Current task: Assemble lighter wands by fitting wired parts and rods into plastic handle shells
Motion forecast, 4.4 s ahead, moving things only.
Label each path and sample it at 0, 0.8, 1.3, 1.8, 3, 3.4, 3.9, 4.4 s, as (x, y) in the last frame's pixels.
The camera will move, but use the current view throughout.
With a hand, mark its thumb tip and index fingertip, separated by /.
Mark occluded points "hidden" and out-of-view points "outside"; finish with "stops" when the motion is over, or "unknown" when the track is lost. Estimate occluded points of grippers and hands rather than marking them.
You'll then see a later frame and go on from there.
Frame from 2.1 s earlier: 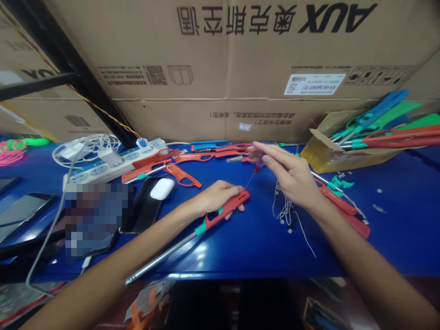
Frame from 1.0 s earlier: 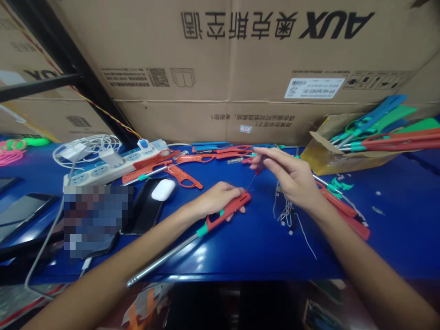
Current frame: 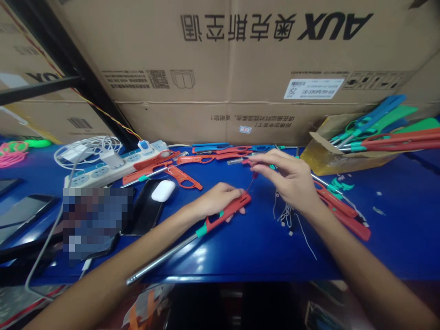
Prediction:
assembled red lighter wand: (206, 227) (207, 228) (208, 229) (210, 226) (291, 136) (275, 143) (274, 149) (268, 151)
small red-handled screwdriver: (254, 178) (255, 179) (253, 179) (256, 175) (261, 199) stops
left hand: (242, 192)/(248, 205) (244, 190)/(247, 204) (244, 191)/(247, 204) (243, 187)/(248, 200) (250, 186)/(251, 195) (247, 184)/(250, 193) (249, 186)/(251, 195) (250, 180)/(250, 189)
right hand: (257, 167)/(247, 160) (264, 165)/(252, 154) (255, 169)/(253, 165) (265, 157)/(264, 147) (276, 155)/(264, 169) (273, 149)/(267, 160) (273, 159)/(266, 162) (264, 164)/(263, 169)

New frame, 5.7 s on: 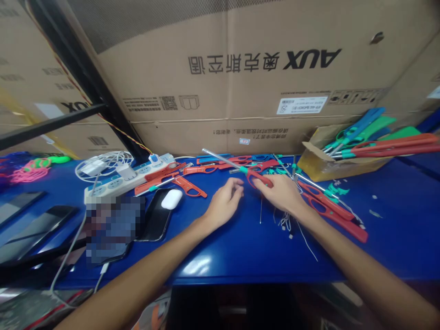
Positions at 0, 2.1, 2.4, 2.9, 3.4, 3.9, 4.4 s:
red handle shell half: hidden (223, 103) (223, 103) (227, 110) (236, 169) (237, 191) (249, 183)
left hand: (242, 188)/(243, 185) (235, 185)/(232, 174) (238, 176)/(235, 168) (234, 175)/(233, 166) (248, 245)/(228, 217) (252, 232)/(243, 225) (222, 235)/(224, 221)

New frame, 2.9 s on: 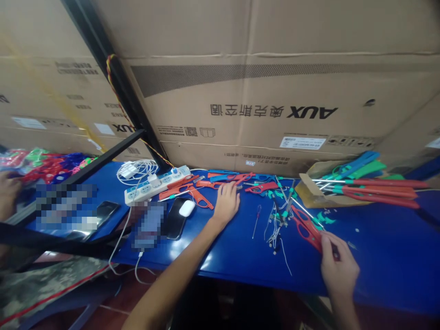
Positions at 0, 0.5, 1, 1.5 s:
red handle shell half: (234, 182) (233, 226) (233, 236) (238, 236)
left hand: (238, 194)/(239, 186) (241, 254)/(229, 229) (246, 244)/(240, 237) (223, 243)/(226, 232)
right hand: (326, 238)/(320, 234) (332, 239)/(327, 236) (338, 241)/(328, 243) (344, 248)/(342, 267)

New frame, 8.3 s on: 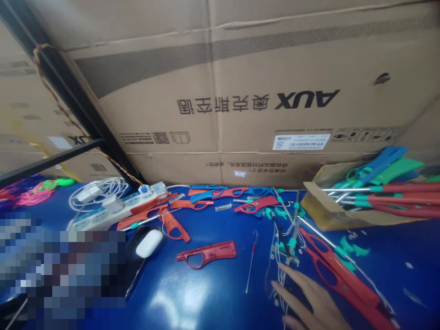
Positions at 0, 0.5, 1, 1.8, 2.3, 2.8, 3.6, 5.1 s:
red handle shell half: (208, 253) (208, 253) (208, 253) (214, 240) (210, 229) (215, 238) (221, 258) (218, 267)
red handle shell with trigger loop: (257, 204) (257, 204) (257, 204) (257, 210) (238, 234) (239, 238) (263, 214) (240, 228)
right hand: (287, 318)/(272, 285) (312, 300)/(306, 273) (315, 269)/(309, 248) (263, 212)/(259, 205) (255, 239)/(242, 235) (246, 243)/(238, 233) (267, 215)/(263, 209) (268, 202)/(267, 203)

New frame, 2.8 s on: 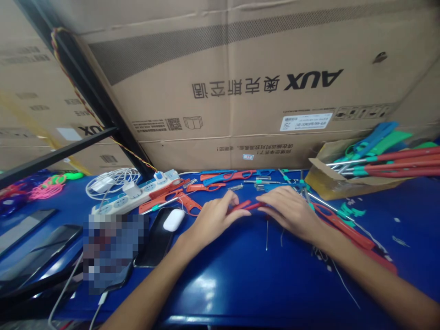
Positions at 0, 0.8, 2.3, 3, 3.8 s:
red handle shell half: (235, 208) (240, 226) (239, 232) stops
red handle shell with trigger loop: (257, 205) (273, 188) (252, 201) stops
metal rod with green collar and wires: hidden hidden (277, 181) (310, 116) (250, 199)
left hand: (248, 213)/(238, 207) (250, 220)/(239, 225) (246, 217)/(240, 219) (238, 204)/(235, 206) (246, 207)/(250, 188)
right hand: (264, 208)/(257, 200) (278, 187)/(273, 184) (275, 180)/(274, 181) (295, 137)/(296, 138) (256, 200)/(254, 206)

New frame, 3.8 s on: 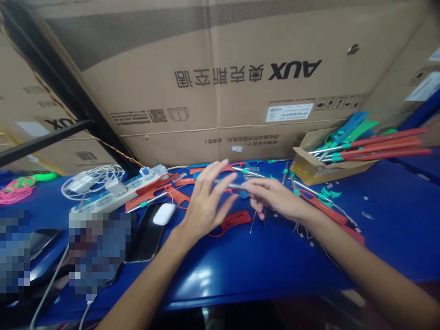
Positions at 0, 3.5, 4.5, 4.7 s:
metal rod with green collar and wires: (239, 187) (226, 173) stops
left hand: (235, 195)/(238, 175) (212, 184)/(220, 173) (215, 185)/(221, 174) (218, 186)/(224, 177)

